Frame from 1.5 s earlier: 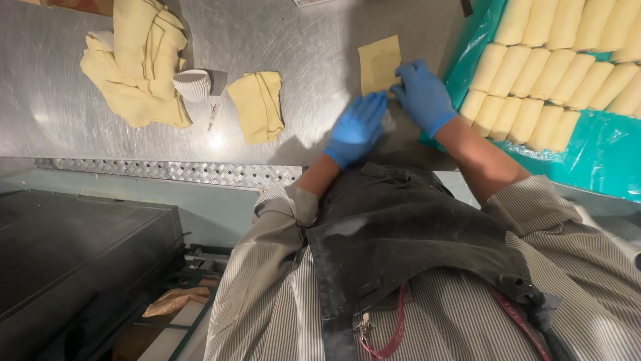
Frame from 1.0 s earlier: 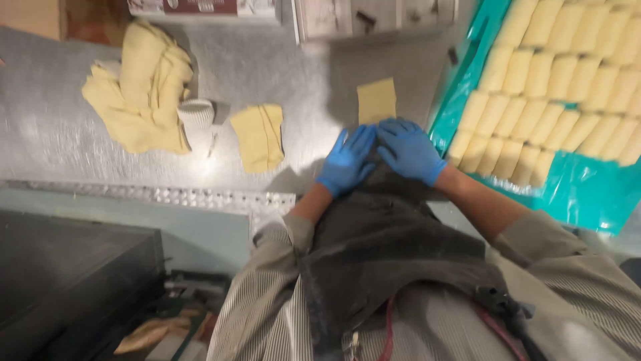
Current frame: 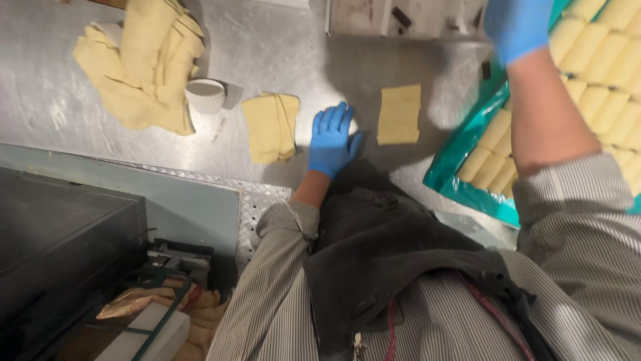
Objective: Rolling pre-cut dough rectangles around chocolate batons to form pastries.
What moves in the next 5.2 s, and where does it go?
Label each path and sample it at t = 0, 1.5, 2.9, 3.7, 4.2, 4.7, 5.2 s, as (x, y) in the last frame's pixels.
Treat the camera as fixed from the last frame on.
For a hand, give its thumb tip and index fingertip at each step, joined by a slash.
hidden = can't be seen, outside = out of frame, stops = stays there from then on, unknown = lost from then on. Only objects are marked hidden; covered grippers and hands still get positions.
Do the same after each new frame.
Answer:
dough rectangle rolled into a pastry: (400, 114) (391, 106) (402, 102) (400, 95) (448, 165) (590, 184) (593, 189)
left hand: (361, 133)/(352, 109) (382, 130)/(386, 120) (383, 121)/(388, 99) (369, 108)/(380, 108) (405, 125)/(438, 146) (339, 109)/(347, 106) (251, 102)/(243, 81)

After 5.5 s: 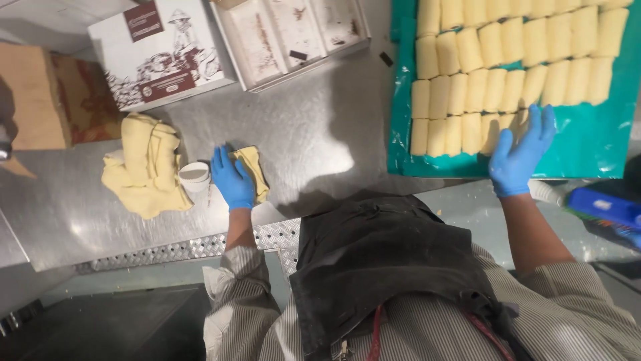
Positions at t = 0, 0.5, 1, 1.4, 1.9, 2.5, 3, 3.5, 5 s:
dough rectangle rolled into a pastry: (251, 172) (251, 172) (252, 176) (345, 142) (356, 158) (355, 144) (354, 147) (346, 149) (346, 147)
long chocolate baton: hidden hidden hidden hidden hidden hidden hidden (382, 101) (354, 168)
left hand: (238, 162)/(228, 146) (237, 166)/(230, 163) (253, 182)/(248, 177) (323, 159)/(321, 160) (327, 152)/(314, 144) (390, 190)/(391, 163) (380, 190)/(375, 160) (332, 134)/(322, 113) (353, 180)/(348, 179)
right hand: (505, 130)/(529, 106) (487, 129)/(502, 104) (456, 127)/(457, 105) (360, 121)/(350, 139) (350, 135)/(343, 129) outside/(336, 4) (360, 2)/outside (390, 111)/(385, 97) (364, 178)/(364, 169)

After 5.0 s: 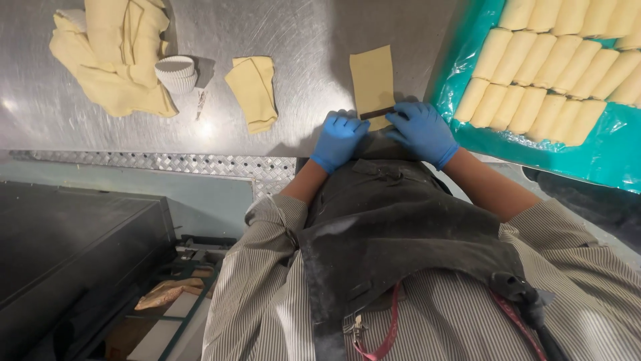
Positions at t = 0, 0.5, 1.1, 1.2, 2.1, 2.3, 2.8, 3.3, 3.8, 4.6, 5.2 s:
short chocolate baton piece: outside outside outside outside (362, 113) (335, 103) (348, 106) (369, 105) (371, 105) hidden hidden
short chocolate baton piece: outside outside outside outside outside outside (419, 45) (384, 97) (378, 104) hidden hidden
left hand: (369, 129)/(362, 126) (377, 141)/(379, 116) (376, 141)/(376, 122) (374, 144)/(376, 122) (359, 112)/(364, 100) (336, 111)/(342, 101) (352, 110)/(353, 100) (367, 107)/(371, 97) (369, 107)/(368, 101) (373, 117)/(376, 105) (369, 110)/(372, 95)
right hand: (386, 128)/(388, 117) (386, 99)/(391, 93) (382, 57)/(382, 44) outside (364, 121)/(365, 110) (429, 24)/(434, 10) (427, 45)/(421, 38) (390, 99)/(381, 93) (387, 108)/(380, 106) (384, 122)/(379, 103) (381, 109)/(380, 99)

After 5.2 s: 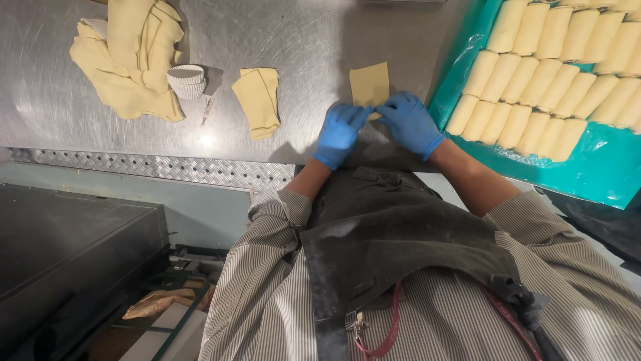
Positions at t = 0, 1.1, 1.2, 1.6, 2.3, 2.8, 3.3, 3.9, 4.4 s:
dough rectangle rolled into a pastry: (370, 89) (372, 87) (369, 86) (369, 88) (361, 93) (354, 97) (608, 94) (598, 111) (612, 126)
left hand: (366, 119)/(370, 105) (368, 116)/(368, 95) (367, 117)/(370, 102) (370, 116)/(369, 93) (322, 106)/(327, 97) (330, 91)/(361, 83) (395, 97)/(403, 84) (377, 101)/(390, 100) (325, 100)/(328, 88)
right hand: (378, 119)/(377, 109) (382, 109)/(384, 100) (379, 107)/(382, 96) (374, 109)/(370, 94) (333, 78)/(348, 37) (343, 103)/(351, 82) (601, 93)/(584, 88) (589, 100)/(617, 102) (553, 96)/(612, 83)

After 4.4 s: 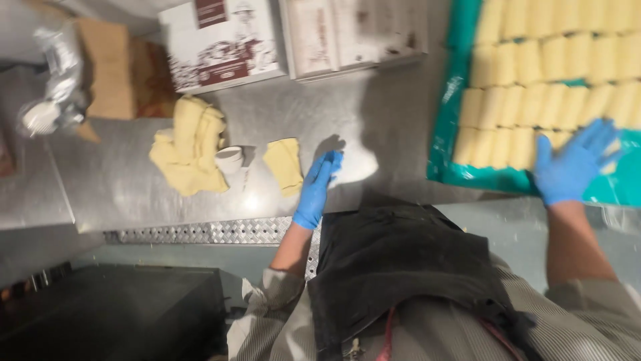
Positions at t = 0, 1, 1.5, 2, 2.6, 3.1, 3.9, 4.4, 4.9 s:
nearly empty divided cardboard box: (356, 35) (356, 35) outside (368, 44) (116, 238) (94, 256) (110, 193) stops
full printed Chocolante box: (220, 42) (220, 42) (220, 42) (220, 42) (220, 22) (249, 10) (397, 100) (406, 112) (385, 119)
left hand: (326, 160)/(331, 149) (262, 38)/(271, 55) (387, 52)/(382, 57) (325, 118)/(330, 82) (159, 313)/(157, 273) (153, 312)/(155, 286) (254, 182)/(250, 186) (345, 138)/(346, 128) (334, 155)/(329, 159)
right hand: (542, 135)/(599, 118) (395, 150)/(408, 121) (395, 146)/(407, 118) (392, 141)/(404, 122) (284, 71)/(277, 25) (304, 60)/(292, 18) (449, 154)/(472, 134) (476, 149)/(484, 142) (438, 173)/(452, 157)

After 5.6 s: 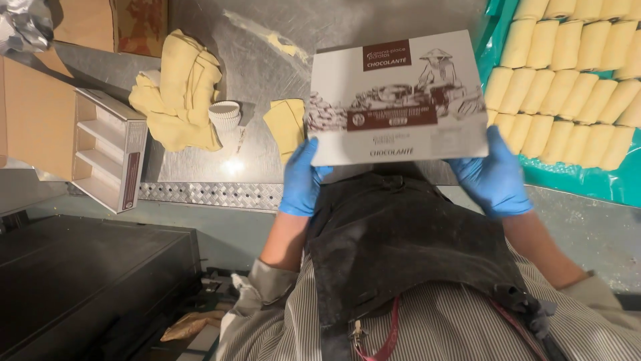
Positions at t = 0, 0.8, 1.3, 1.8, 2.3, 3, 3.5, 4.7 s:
full printed Chocolante box: (397, 98) (373, 88) (378, 87) (403, 78) (414, 47) (398, 43) (377, 43) (363, 5)
white paper liner sheet: hidden (377, 88) (143, 133) (99, 145) (103, 154) stops
left hand: (312, 139)/(314, 138) (365, 122)/(357, 70) (149, 169)/(130, 136) (123, 165)/(98, 162) (313, 90)/(299, 92) outside (306, 120)/(296, 110) (354, 95)/(347, 55)
right hand: (498, 122)/(475, 117) (416, 71)/(424, 32) (415, 96)/(419, 44) (414, 137)/(404, 106) (429, 99)/(417, 81) (418, 98)/(395, 75) (399, 69)/(409, 26) unknown

